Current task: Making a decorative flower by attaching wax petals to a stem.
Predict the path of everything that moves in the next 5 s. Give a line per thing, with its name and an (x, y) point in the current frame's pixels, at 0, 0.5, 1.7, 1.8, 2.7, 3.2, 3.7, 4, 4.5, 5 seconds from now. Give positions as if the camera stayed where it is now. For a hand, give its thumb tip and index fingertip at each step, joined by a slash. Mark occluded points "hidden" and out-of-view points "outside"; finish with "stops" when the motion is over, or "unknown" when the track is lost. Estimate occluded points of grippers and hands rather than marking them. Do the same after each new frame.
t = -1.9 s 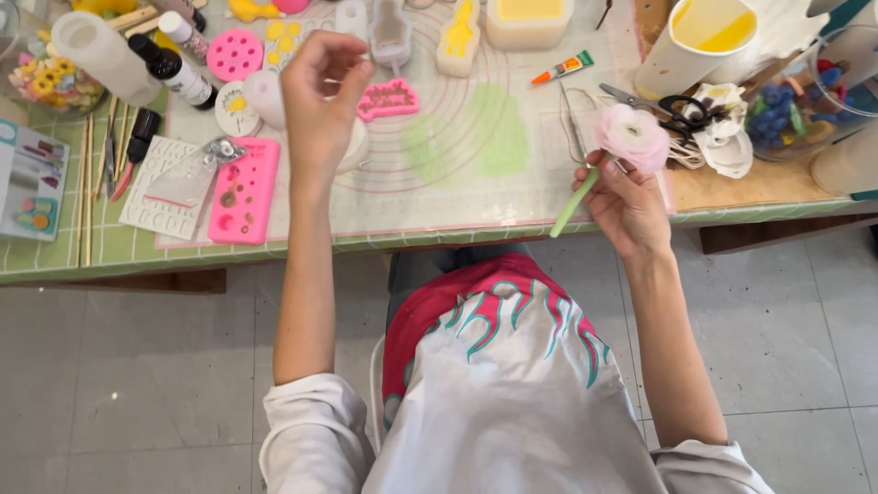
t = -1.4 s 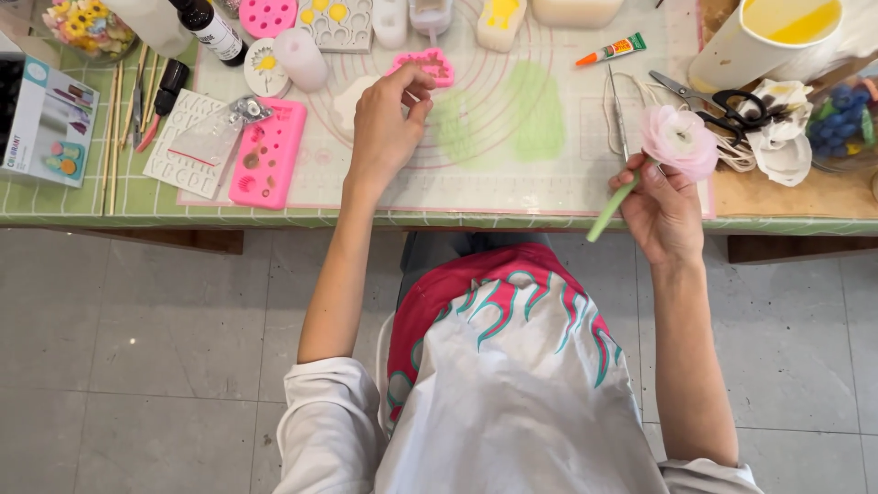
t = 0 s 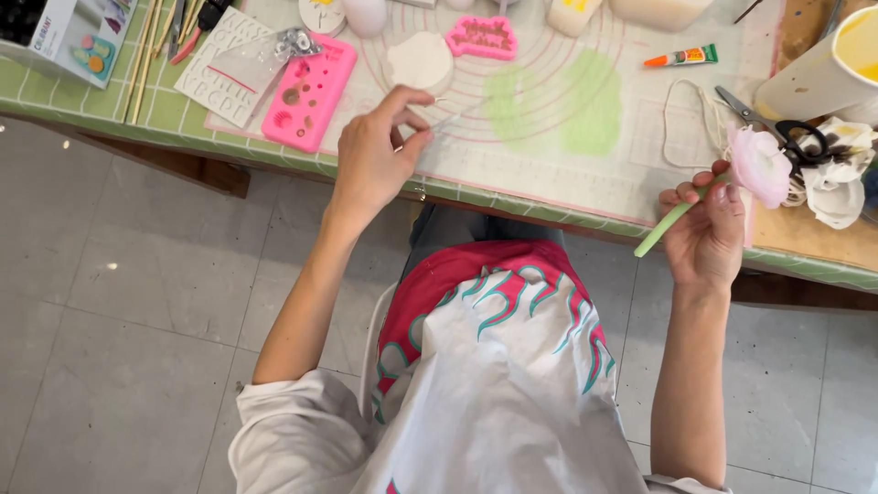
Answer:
silver craft knife: (434, 130) (429, 143) (440, 147) (444, 150) (459, 155) (463, 156) (467, 148) (458, 158) (463, 158) (464, 161)
left hand: (432, 135)/(431, 97) (428, 145)/(425, 110) (436, 151)/(434, 113) (441, 153)/(439, 116) (451, 160)/(454, 125) (456, 161)/(460, 126) (456, 155)/(456, 121) (446, 164)/(447, 131) (456, 164)/(456, 132) (459, 164)/(455, 137)

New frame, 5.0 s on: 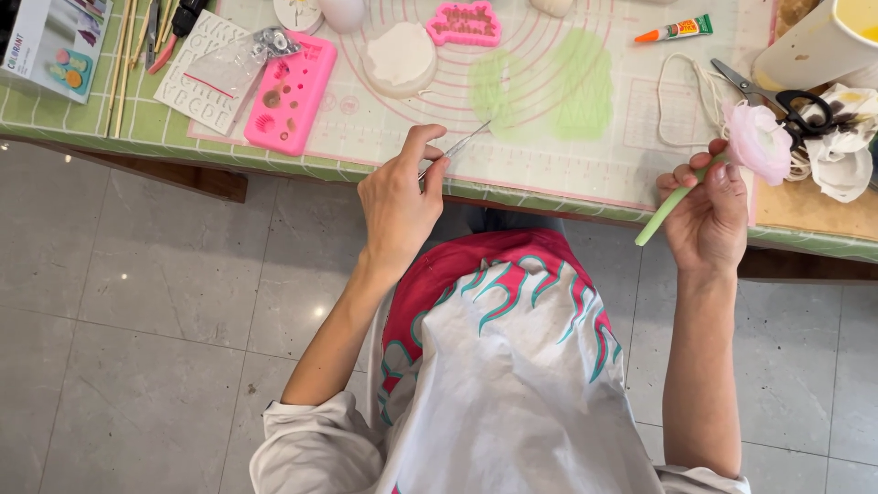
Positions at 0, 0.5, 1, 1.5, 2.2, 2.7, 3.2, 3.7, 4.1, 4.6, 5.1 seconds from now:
pink wax flower with green stem: (749, 148) (748, 147) (743, 152) (730, 147) (606, 96) (557, 79) (578, 75) (599, 80) (595, 82) (626, 87) (647, 104)
silver craft knife: (439, 159) (409, 105) (419, 140) stops
small pale green wax petal: hidden hidden hidden hidden (509, 131) (493, 116) (506, 113) (527, 112) (534, 121) (538, 118) (552, 135)
left hand: (443, 159)/(436, 132) (404, 112)/(400, 85) (478, 129)/(500, 88) (484, 126)/(495, 83) (488, 117)/(482, 70) (479, 108)/(467, 57) (495, 110)/(484, 59) (531, 118)/(514, 63) (526, 115)/(507, 64) (522, 108)/(511, 68) (538, 113)/(532, 81)
right hand: (719, 170)/(717, 151) (719, 169)/(717, 150) (714, 172)/(713, 149) (705, 166)/(702, 146) (557, 125)/(576, 100) (509, 122)/(535, 105) (517, 102)/(550, 97) (537, 105)/(564, 109) (537, 127)/(567, 108) (565, 105)/(576, 91) (570, 132)/(594, 121)

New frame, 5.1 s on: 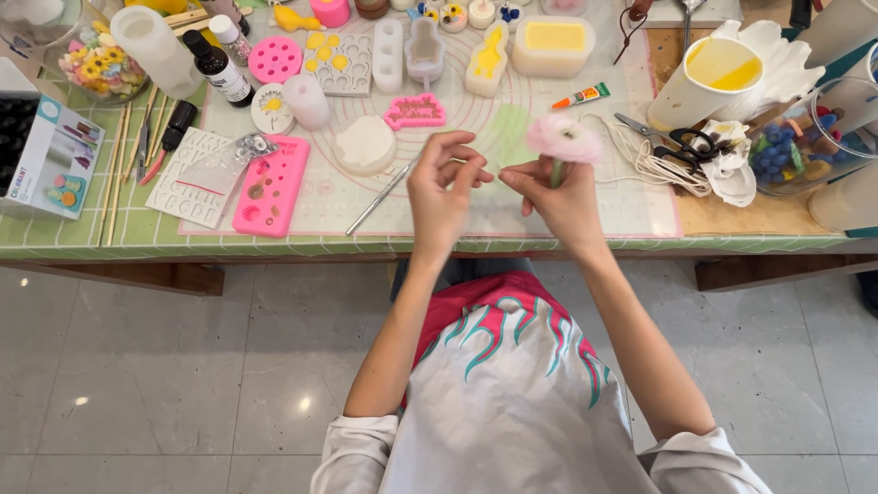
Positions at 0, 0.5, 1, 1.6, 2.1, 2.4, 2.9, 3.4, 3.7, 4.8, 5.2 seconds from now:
pink wax flower with green stem: (562, 144) (585, 144) (591, 150) (600, 151) (616, 154) (623, 158) (616, 170) (607, 175) (652, 146) (656, 156) (666, 159)
small pale green wax petal: (495, 177) (519, 179) (530, 181) (528, 181) (529, 176) (537, 174) (542, 171) (544, 169) (557, 167) (564, 170) (568, 169)
left hand: (480, 161)/(471, 137) (514, 174)/(496, 133) (521, 180)/(507, 130) (523, 174)/(507, 134) (520, 165)/(508, 135) (526, 161)/(512, 130) (536, 161)/(523, 136) (534, 158)/(518, 142) (540, 166)/(531, 133) (554, 170)/(542, 126) (561, 167)/(543, 131)
right hand: (509, 173)/(526, 162) (531, 177)/(569, 171) (543, 183)/(577, 180) (542, 185)/(582, 180) (541, 179)/(586, 185) (547, 177)/(552, 178) (549, 176)/(554, 172) (549, 178)/(561, 175) (576, 171)/(619, 175) (583, 178)/(624, 184) (582, 174)/(628, 183)

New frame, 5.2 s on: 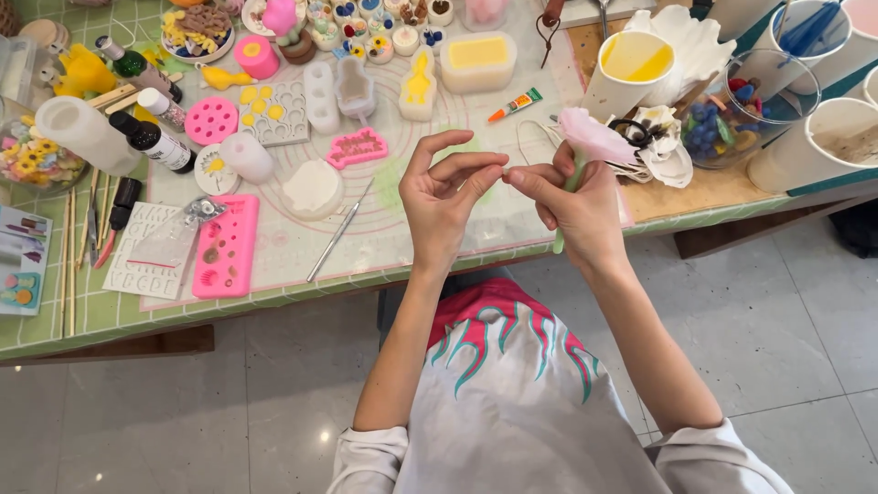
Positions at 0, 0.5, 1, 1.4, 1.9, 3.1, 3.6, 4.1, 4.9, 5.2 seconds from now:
pink wax flower with green stem: (594, 143) (591, 145) (590, 143) (607, 146) (629, 129) (582, 158) (586, 142) (600, 114) (587, 132) (597, 138)
left hand: (496, 169)/(471, 136) (491, 167)/(472, 138) (491, 167)/(475, 134) (509, 167)/(484, 124) (529, 33)/outside unknown
right hand: (517, 172)/(564, 172) (515, 176)/(564, 174) (520, 178)/(567, 174) (525, 173)/(573, 178) (588, 154)/(598, 156) (582, 171)/(563, 173) (585, 161)/(557, 172) (604, 134)/(568, 131) (590, 162)/(547, 182) (592, 163)/(556, 197)

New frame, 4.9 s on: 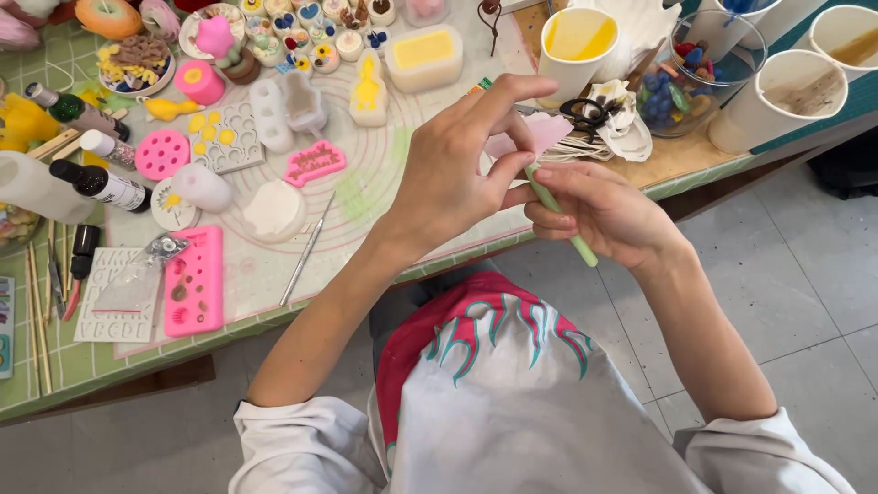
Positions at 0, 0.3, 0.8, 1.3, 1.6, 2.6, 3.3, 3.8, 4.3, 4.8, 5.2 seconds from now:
pink wax flower with green stem: (535, 141) (545, 146) (542, 142) (528, 164) (528, 168) (529, 166) (525, 158) (523, 160) (526, 161) (520, 162) (527, 151)
left hand: (526, 157)/(548, 88) (532, 156)/(562, 101) (541, 177)/(589, 134) (526, 188)/(490, 119) (523, 188)/(493, 135) (503, 229)/(484, 208) (522, 242)/(506, 215) (524, 259)/(501, 209) (512, 252)/(493, 198) (442, 242)/(475, 189) (332, 209)/(329, 198)
right hand: (542, 170)/(505, 194) (544, 171)/(516, 207) (550, 179)/(541, 214) (537, 186)/(502, 205) (539, 189)/(499, 203) (537, 183)/(499, 184) (524, 189)/(499, 186) (526, 192)/(498, 181) (530, 187)/(504, 180) (517, 187)/(503, 175) (533, 171)/(514, 170)

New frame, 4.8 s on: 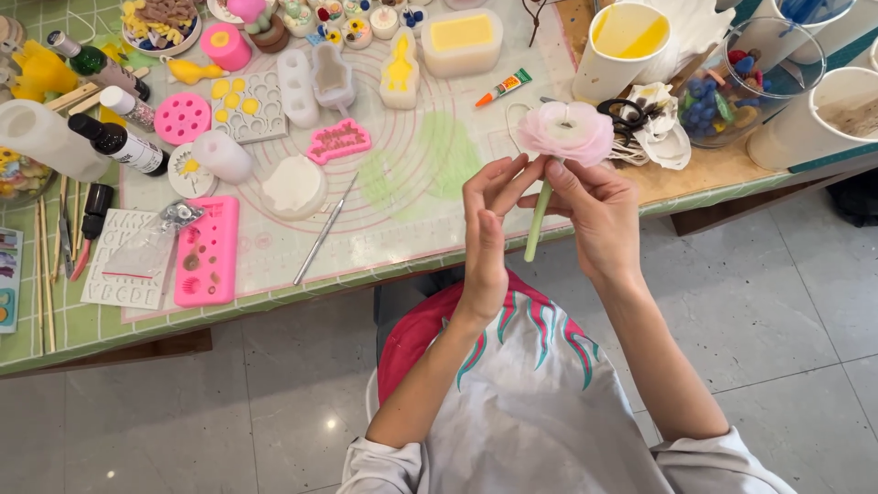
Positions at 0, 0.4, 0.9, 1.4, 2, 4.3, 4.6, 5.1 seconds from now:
pink wax flower with green stem: (562, 140) (569, 130) (530, 153) (525, 148) (503, 147) (538, 111) (532, 124) (538, 148)
small pale green wax petal: hidden hidden hidden hidden (453, 188) hidden (525, 135) hidden
left hand: (481, 213)/(516, 162) (360, 170)/(358, 158) (412, 190)/(404, 178) (428, 187)/(419, 183) (457, 195)/(457, 186) unknown
right hand: (557, 166)/(542, 153) (573, 153)/(552, 150) (539, 173)/(525, 173) (531, 166)/(511, 167) (503, 161)/(485, 165) (550, 130)/(513, 135) (546, 147)/(510, 156) (534, 175)/(505, 200)

